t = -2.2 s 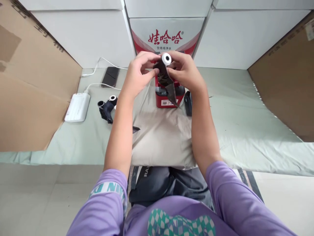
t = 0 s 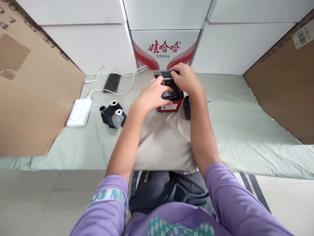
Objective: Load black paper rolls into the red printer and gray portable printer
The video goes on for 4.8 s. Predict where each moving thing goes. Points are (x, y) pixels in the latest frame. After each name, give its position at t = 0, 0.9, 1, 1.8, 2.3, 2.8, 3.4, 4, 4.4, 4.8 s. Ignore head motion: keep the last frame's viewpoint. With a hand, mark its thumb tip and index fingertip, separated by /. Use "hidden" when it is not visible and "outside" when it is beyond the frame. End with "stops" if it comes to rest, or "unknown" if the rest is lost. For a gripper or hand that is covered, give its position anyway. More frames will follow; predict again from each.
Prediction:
gray portable printer: (187, 108) (187, 108) (187, 108) (187, 108) (187, 108) (187, 108) (195, 108) (197, 115) (189, 122) (187, 124)
left hand: (171, 102)/(172, 94) (170, 77)/(167, 89) unknown
right hand: (170, 72)/(168, 77) (170, 80)/(170, 75) (170, 81)/(170, 75) (167, 79)/(172, 72) (168, 77)/(172, 72) (203, 58)/(199, 63) (217, 90)/(204, 92) (221, 88)/(206, 96) (207, 91)/(194, 100) (202, 93)/(191, 103)

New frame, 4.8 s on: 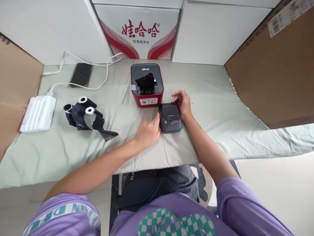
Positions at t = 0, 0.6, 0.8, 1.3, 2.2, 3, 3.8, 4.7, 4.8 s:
left hand: (157, 127)/(159, 112) (151, 126)/(157, 114) (152, 125)/(157, 114) (157, 125)/(158, 115) (156, 121)/(158, 120) (156, 119)/(156, 120) (155, 121)/(154, 118) (155, 122)/(152, 115) (155, 122)/(152, 115)
right hand: (182, 84)/(172, 96) (182, 84)/(171, 97) (184, 84)/(171, 96) (185, 84)/(171, 96) (180, 85)/(168, 98) stops

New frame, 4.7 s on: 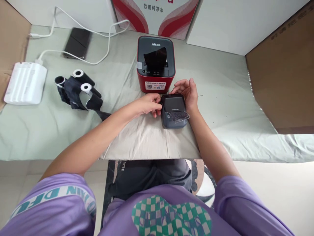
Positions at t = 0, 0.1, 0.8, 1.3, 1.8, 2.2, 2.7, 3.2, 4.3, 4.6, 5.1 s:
gray portable printer: (174, 111) (174, 112) (174, 112) (173, 111) (174, 112) (174, 111) (174, 112) (174, 112) (165, 120) stops
left hand: (160, 111)/(158, 103) (160, 111)/(158, 103) (159, 111)/(157, 103) (160, 111)/(159, 104) (160, 111)/(158, 103) (160, 111)/(157, 104) (159, 109)/(158, 106) (160, 110)/(160, 109) (150, 103)/(152, 101) (148, 103)/(155, 103) (148, 102)/(156, 103)
right hand: (199, 72)/(177, 87) (199, 72)/(176, 86) (198, 71)/(177, 86) (192, 71)/(177, 86) (193, 70)/(177, 86) (194, 70)/(177, 86) (193, 70)/(177, 86) (195, 70)/(178, 86) (179, 80)/(164, 95) stops

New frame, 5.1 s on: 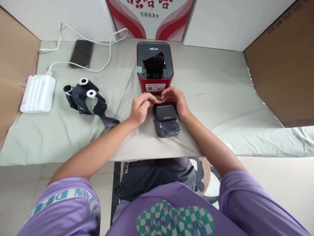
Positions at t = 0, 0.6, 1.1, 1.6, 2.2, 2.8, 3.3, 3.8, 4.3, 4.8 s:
left hand: (150, 103)/(157, 104) (162, 118)/(166, 107) (162, 120)/(169, 108) (159, 107)/(160, 102) (166, 124)/(169, 105) (158, 98)/(152, 100) (166, 118)/(168, 112) (168, 120)/(171, 119) (167, 121)/(168, 120) (168, 124)/(168, 121)
right hand: (176, 81)/(163, 95) (176, 82)/(164, 95) (176, 82)/(164, 94) (181, 81)/(165, 93) (179, 82)/(165, 92) (176, 84)/(171, 92) (180, 82)/(174, 89) stops

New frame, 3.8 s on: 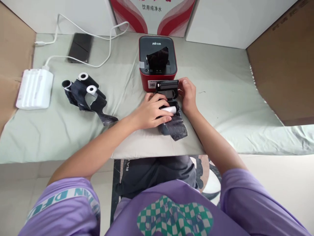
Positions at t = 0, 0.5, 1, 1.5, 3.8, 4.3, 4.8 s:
thin white roll with black paper tail: (169, 110) (168, 109) (168, 110) (171, 111) (112, 84) stops
left hand: (171, 118)/(173, 116) (170, 118)/(170, 118) (171, 122)/(170, 119) (168, 120)/(173, 119) (112, 86)/(109, 75) (99, 96)/(93, 90) unknown

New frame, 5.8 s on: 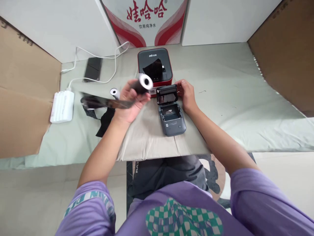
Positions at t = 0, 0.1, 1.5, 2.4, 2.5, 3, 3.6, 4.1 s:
gray portable printer: (171, 117) (173, 120) (172, 116) (173, 120) (174, 120) (174, 120) (173, 120) (177, 112)
black paper roll with white end: (140, 85) (168, 106) (170, 105) hidden hidden hidden hidden hidden
left hand: (135, 87)/(140, 84) (165, 110)/(161, 100) (164, 106)/(159, 99) (169, 113)/(170, 106) (170, 116)/(170, 104) (170, 118)/(172, 104) (167, 110)/(168, 101) (150, 96)/(147, 91)
right hand: (185, 76)/(175, 88) (183, 76)/(175, 88) (180, 79)/(176, 92) (169, 99)/(172, 101) (168, 104)/(171, 103) (171, 113)/(171, 106) (183, 107)/(179, 104) (171, 122)/(187, 101)

